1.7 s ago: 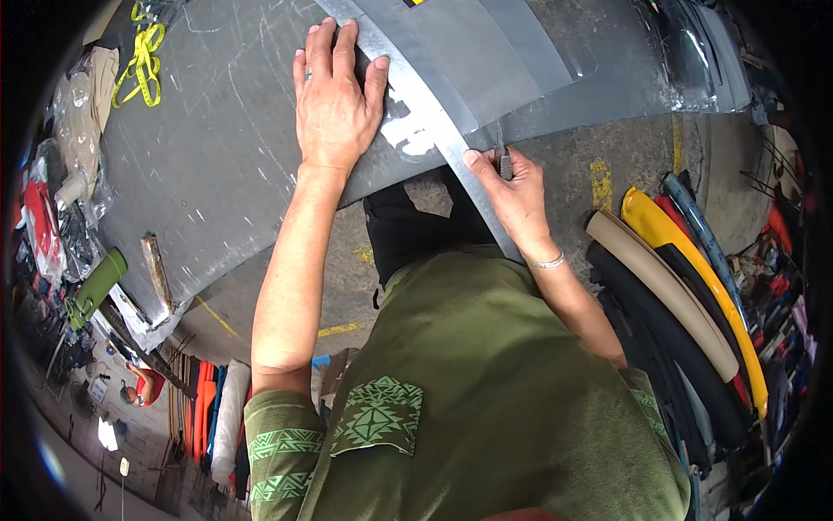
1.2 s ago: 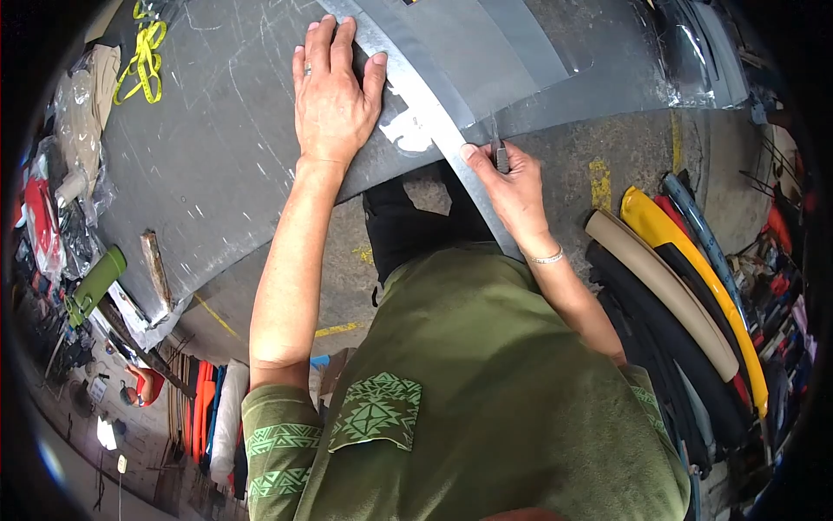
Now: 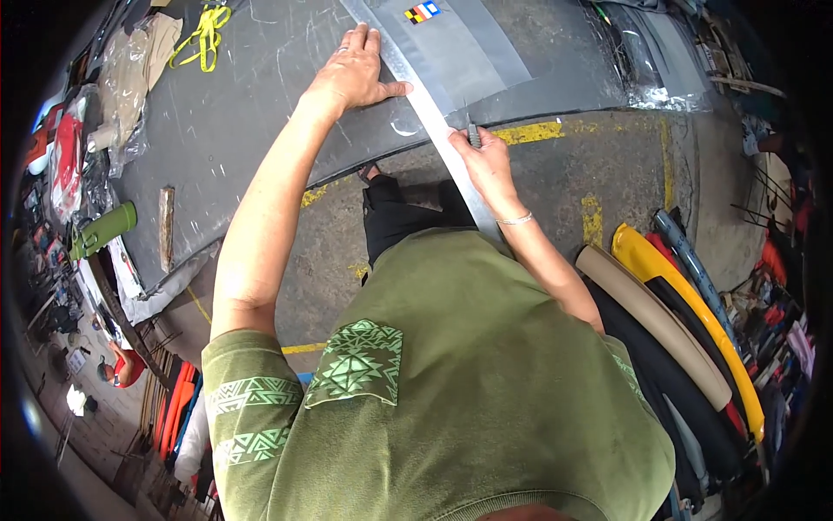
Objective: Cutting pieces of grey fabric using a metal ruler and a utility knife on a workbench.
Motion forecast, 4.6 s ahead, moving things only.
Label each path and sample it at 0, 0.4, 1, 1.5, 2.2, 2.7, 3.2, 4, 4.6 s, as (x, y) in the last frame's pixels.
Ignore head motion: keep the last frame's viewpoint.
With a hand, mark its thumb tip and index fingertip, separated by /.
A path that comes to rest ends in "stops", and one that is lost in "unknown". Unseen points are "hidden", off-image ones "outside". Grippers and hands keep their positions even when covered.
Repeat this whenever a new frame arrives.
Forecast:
long metal ruler: (431, 117) (431, 116) (432, 117) (436, 120) (444, 123) (441, 125) (446, 129) (433, 132) (433, 130)
grey utility knife: (472, 132) (475, 130) (476, 131) (486, 138) (489, 138) (486, 140) (491, 137) (479, 137) (481, 138)
right hand: (453, 134)/(457, 142) (454, 134)/(454, 138) (455, 135)/(456, 140) (467, 143)/(475, 145) (467, 143)/(470, 146) (465, 144)/(470, 144) (467, 144)/(468, 146) (454, 147)/(458, 148) (455, 149)/(459, 149)

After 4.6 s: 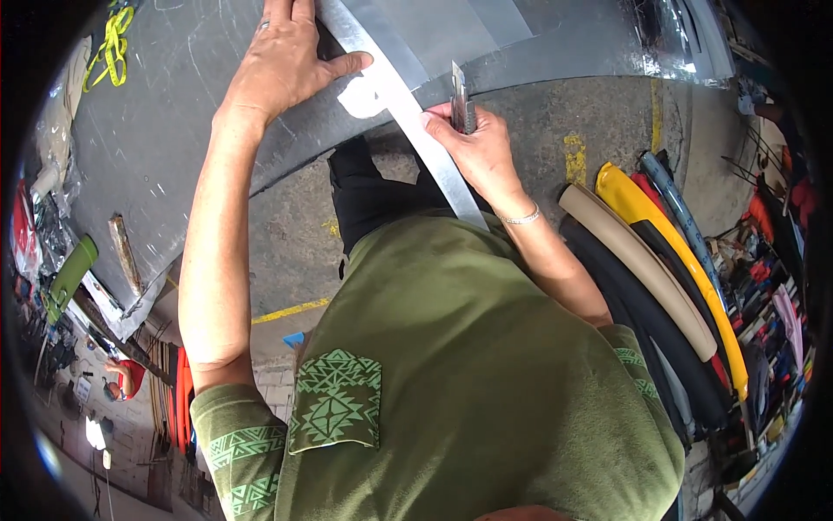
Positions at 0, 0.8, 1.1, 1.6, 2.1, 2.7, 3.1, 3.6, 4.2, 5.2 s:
long metal ruler: (400, 100) (402, 100) (403, 101) (394, 92) (394, 82) (396, 83) (397, 84) (399, 86) (401, 88) (388, 93)

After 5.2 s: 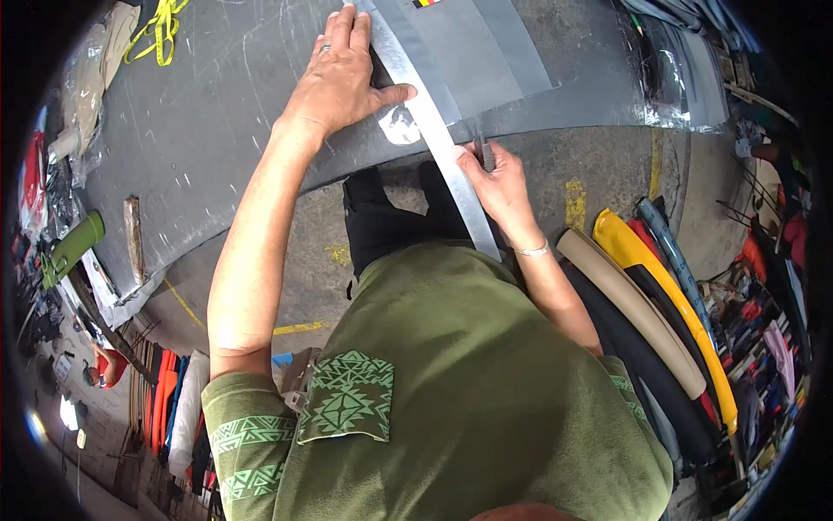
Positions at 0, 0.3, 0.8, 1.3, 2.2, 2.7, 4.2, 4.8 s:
long metal ruler: (431, 124) (441, 123) (446, 128) (440, 127) (452, 138) (460, 147) (452, 136) (457, 142)
grey utility knife: (483, 147) (508, 129) (422, 35) (417, 35) (420, 36) (442, 72) hidden hidden
black and red hand tool: hidden hidden hidden hidden hidden hidden (634, 78) (449, 74)
left hand: (413, 99)/(379, 13) (412, 87)/(371, 15) (420, 90)/(384, 16) (421, 88)/(383, 14) (418, 90)/(389, 15) (426, 83)/(397, 12) (393, 66)/(353, 17) (428, 80)/outside
right hand: (470, 154)/(477, 156) (501, 144)/(518, 106) (439, 61)/(431, 18) (434, 58)/(420, 17) (440, 58)/(432, 17) (459, 103)/(450, 56) (638, 89)/(644, 71) outside

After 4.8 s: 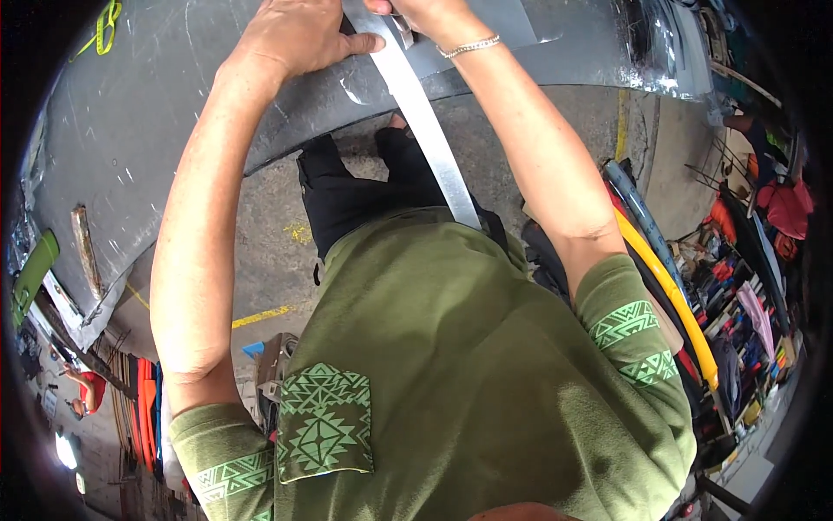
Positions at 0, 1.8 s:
left hand: (377, 36)/outside (352, 46)/outside

